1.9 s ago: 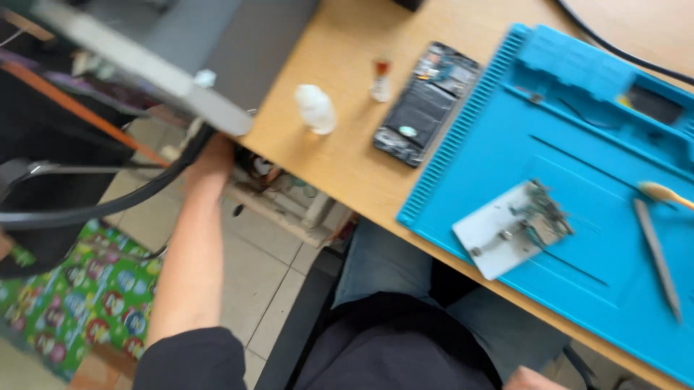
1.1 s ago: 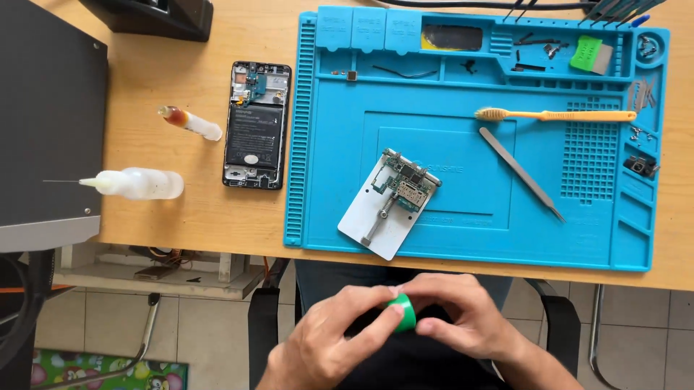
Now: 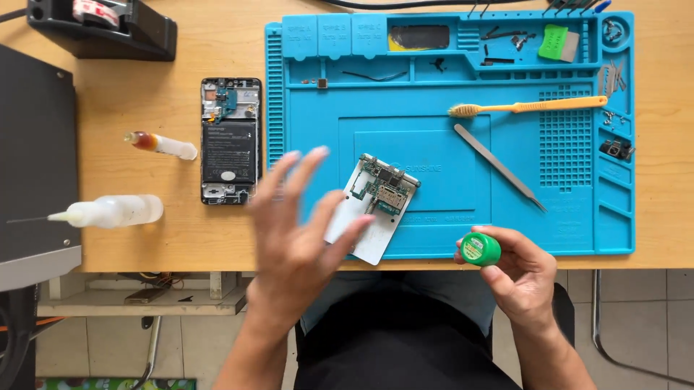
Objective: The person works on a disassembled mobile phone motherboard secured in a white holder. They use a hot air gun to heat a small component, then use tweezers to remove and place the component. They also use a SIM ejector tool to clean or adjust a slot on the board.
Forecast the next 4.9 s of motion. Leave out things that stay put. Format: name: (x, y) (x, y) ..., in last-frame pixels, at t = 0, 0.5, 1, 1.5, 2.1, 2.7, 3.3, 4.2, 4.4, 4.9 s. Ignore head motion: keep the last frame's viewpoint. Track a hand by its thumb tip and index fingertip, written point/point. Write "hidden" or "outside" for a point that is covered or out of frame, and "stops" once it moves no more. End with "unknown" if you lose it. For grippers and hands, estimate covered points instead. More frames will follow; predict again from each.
small green paste jar: (486, 250) (449, 268) (463, 211) (460, 192) stops
green jar lid: (473, 248) (436, 269) (329, 181) (304, 172) stops
left hand: (375, 217)/(343, 201) (442, 288)/(445, 248) (349, 191)/(331, 164) (357, 240)/(334, 236) (341, 244)/(332, 237) (273, 254)/(270, 250) (281, 251)/(282, 237) (278, 257)/(286, 237) stops
right hand: (483, 268)/(478, 232) (451, 285)/(443, 246) (461, 228)/(475, 196) (499, 207)/(515, 188) (517, 186)/(523, 171) (543, 174)/(551, 159) (654, 78)/(655, 56) (658, 19)/(653, 4) (658, 65)/(657, 47) (634, 83)/(633, 73)

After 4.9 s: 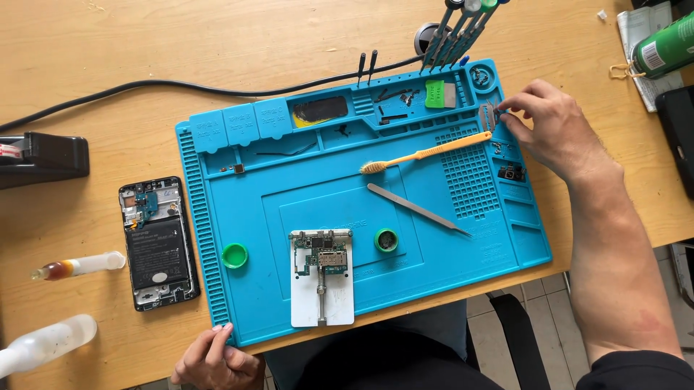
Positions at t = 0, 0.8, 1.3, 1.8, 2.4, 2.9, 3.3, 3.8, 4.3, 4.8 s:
small green paste jar: (386, 241) (386, 241) (386, 241) (386, 241) (399, 289) stops
small thin metal blade tool: (500, 112) (496, 116) (518, 93) (468, 227) (469, 271) (428, 282) (420, 277) (402, 292) stops
left hand: (220, 352)/(227, 327) (222, 355)/(232, 329) (225, 356)/(234, 328) (358, 293)/(348, 271) (410, 296)/(389, 278) (391, 295)/(383, 280) (390, 296)/(386, 274) (392, 291)/(384, 279) stops
right hand: (505, 118)/(502, 110) (500, 117)/(507, 117) (518, 104)/(525, 104) (478, 221)/(482, 214) (478, 268)/(501, 249) (438, 287)/(452, 268) (433, 284)/(438, 281) (409, 293)/(409, 290) stops

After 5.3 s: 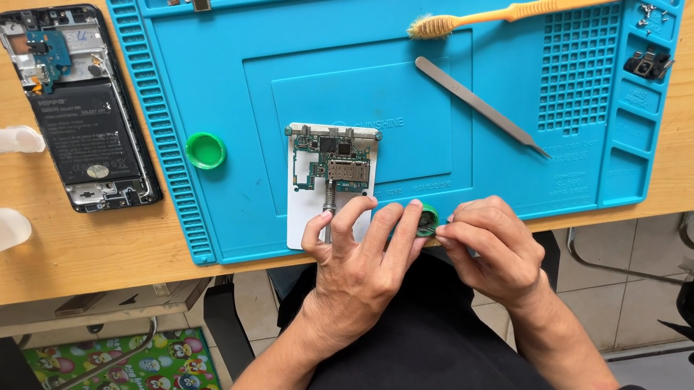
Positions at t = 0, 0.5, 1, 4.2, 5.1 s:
small green paste jar: (426, 220) (426, 220) (425, 217) (423, 202) (423, 202)
small thin metal blade tool: (432, 229) (434, 224) (465, 225) (469, 212) (460, 218)
left hand: (426, 227)/(415, 207) (425, 226)/(413, 206) (413, 248)/(399, 214) unknown
right hand: (440, 233)/(444, 228) (441, 225)/(446, 223) (492, 222)/(492, 223) (483, 218)/(487, 218) (470, 221)/(471, 215)

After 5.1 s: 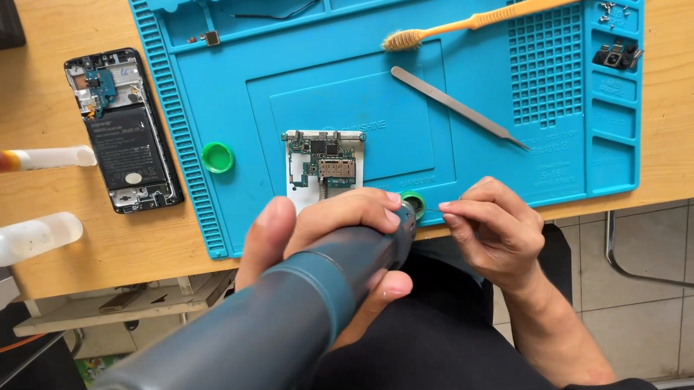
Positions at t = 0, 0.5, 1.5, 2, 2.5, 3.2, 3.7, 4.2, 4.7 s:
small thin metal blade tool: (435, 209) (421, 208) (420, 207) (441, 210) (456, 199) (448, 203) (424, 205) stops
hot air gun handle: (298, 303) (295, 304) (283, 302) (311, 288) (332, 273) (348, 275) (321, 280) stops
left hand: (392, 286)/(263, 204) (399, 290)/(331, 211) (372, 274)/(313, 201) (404, 282)/(280, 211) (414, 267)/(312, 190) (421, 267)/(328, 194) (408, 273)/(301, 199) (409, 270)/(310, 192) (410, 273)/(298, 198)
right hand: (445, 211)/(445, 205) (430, 212)/(428, 207) (428, 212)/(427, 207) (451, 215)/(449, 208) (478, 208)/(475, 200) (463, 206)/(463, 201) (436, 214)/(433, 204) stops

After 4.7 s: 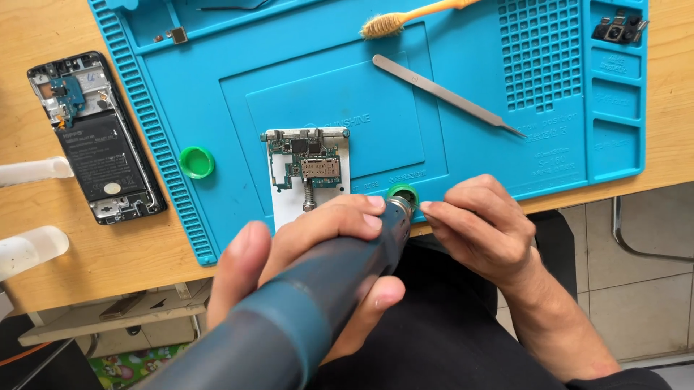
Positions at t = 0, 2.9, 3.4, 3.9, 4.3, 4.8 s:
small thin metal blade tool: (418, 205) (416, 219) (409, 218) (413, 218) (408, 217) (413, 211)
right hand: (428, 214)/(426, 203) (421, 222)/(426, 223) (421, 218)/(425, 223) (421, 218)/(426, 222) (417, 222)/(421, 222) (421, 213)/(427, 216)

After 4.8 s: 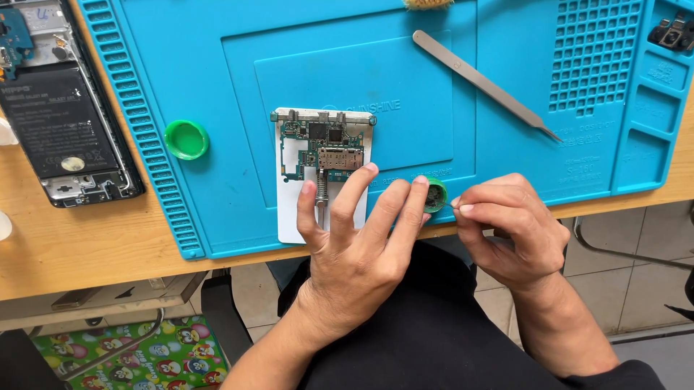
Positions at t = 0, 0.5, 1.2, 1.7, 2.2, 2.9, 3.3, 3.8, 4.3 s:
small thin metal blade tool: (450, 205) (449, 205) (441, 209) (444, 210) (442, 214) (447, 207) (448, 206) (479, 217) (522, 185)
left hand: (429, 198)/(420, 184) (427, 195)/(420, 184) (421, 190)/(420, 186) (416, 192)/(422, 184) (416, 192)/(421, 184) (417, 191)/(422, 183) (416, 191)/(423, 182) (419, 193)/(424, 184) (371, 250)/(308, 208)
right hand: (458, 207)/(467, 211) (458, 214)/(465, 216) (455, 222)/(461, 222) (453, 223)/(457, 220) (452, 225)/(455, 225) (458, 210)/(465, 214) (456, 211)/(463, 215) (495, 220)/(505, 221) (543, 183)/(560, 178)

